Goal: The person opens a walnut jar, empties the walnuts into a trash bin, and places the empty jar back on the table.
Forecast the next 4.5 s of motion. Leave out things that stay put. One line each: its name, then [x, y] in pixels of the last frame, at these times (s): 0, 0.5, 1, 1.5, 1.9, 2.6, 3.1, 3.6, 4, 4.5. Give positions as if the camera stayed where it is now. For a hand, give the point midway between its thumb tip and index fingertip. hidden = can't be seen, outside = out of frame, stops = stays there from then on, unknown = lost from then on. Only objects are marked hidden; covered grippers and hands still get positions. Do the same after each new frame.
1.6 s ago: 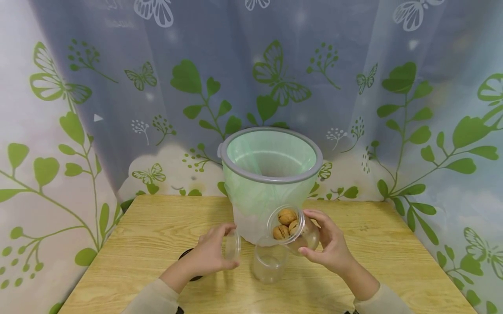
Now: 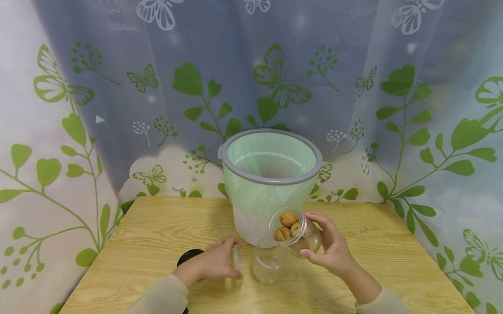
left hand: [244, 253] [241, 253] [237, 257] [235, 259] [235, 262] [236, 262] [236, 261] [236, 255] [235, 249] [237, 239]

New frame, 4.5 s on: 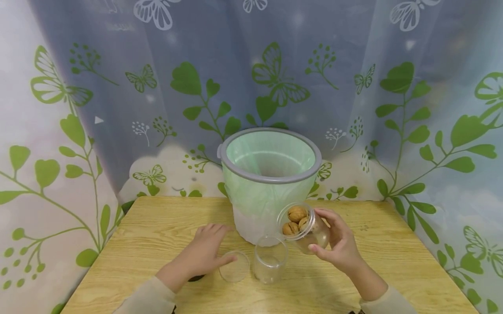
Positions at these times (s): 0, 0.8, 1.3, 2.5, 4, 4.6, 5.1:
clear plastic walnut jar: [304, 228] [306, 227] [308, 226] [312, 225] [322, 217] [329, 203] [337, 188]
bunch of walnuts: [296, 222] [299, 220] [300, 221] [304, 218] [315, 209] [322, 196] [329, 181]
left hand: [237, 238] [237, 213] [234, 192] [238, 162] unknown
right hand: [309, 224] [311, 223] [313, 222] [317, 221] [327, 213] [332, 201] [339, 187]

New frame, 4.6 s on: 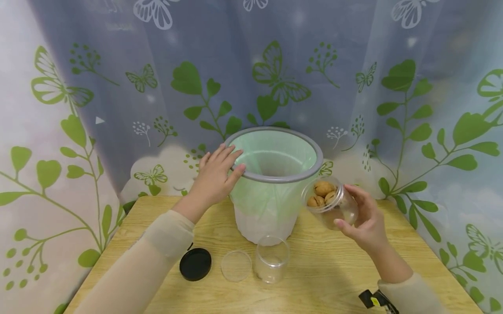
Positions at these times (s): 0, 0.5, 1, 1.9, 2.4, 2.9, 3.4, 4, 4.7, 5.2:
clear plastic walnut jar: [331, 202] [339, 187] [343, 170] [337, 151] [332, 146] [327, 144] [323, 143] stops
bunch of walnuts: [324, 195] [331, 179] [334, 163] [330, 149] [326, 145] [323, 144] [320, 143] stops
right hand: [334, 200] [341, 186] [343, 170] [337, 153] [331, 148] [326, 147] [318, 145] stops

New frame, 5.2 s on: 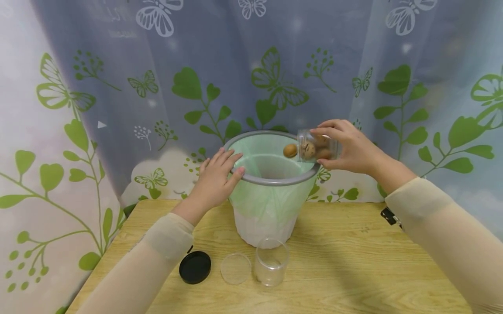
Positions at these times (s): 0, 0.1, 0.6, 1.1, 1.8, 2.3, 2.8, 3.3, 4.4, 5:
clear plastic walnut jar: [318, 146] [319, 146] [318, 146] [318, 146] [317, 146] [317, 146] [317, 147] [317, 146] [309, 149] [309, 150]
bunch of walnuts: [314, 149] [315, 149] [315, 150] [313, 150] [315, 150] [313, 151] [308, 153] [276, 177] stops

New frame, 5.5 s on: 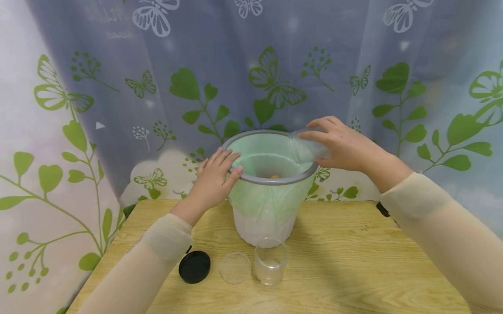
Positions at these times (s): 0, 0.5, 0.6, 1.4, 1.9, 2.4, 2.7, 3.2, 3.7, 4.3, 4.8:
clear plastic walnut jar: [310, 147] [317, 147] [319, 147] [332, 152] [338, 158] [344, 168] [345, 176] [346, 186] [347, 194] [345, 205] [343, 215]
right hand: [305, 150] [311, 152] [313, 152] [324, 155] [330, 161] [338, 170] [340, 177] [342, 186] [344, 194] [343, 204] [339, 213]

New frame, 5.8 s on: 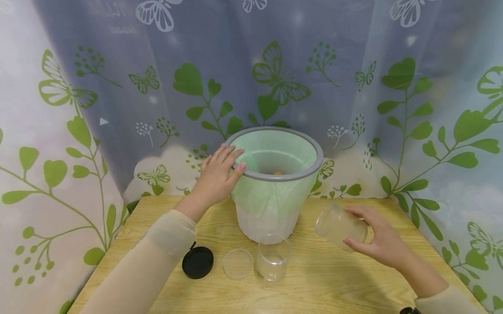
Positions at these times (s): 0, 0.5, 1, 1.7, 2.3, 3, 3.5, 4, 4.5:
clear plastic walnut jar: [341, 227] [336, 234] [332, 240] [328, 246] [323, 250] [320, 254] [323, 255] [329, 258] [331, 258]
right hand: [339, 221] [335, 226] [331, 229] [326, 234] [323, 239] [320, 242] [324, 244] [329, 247] [329, 248]

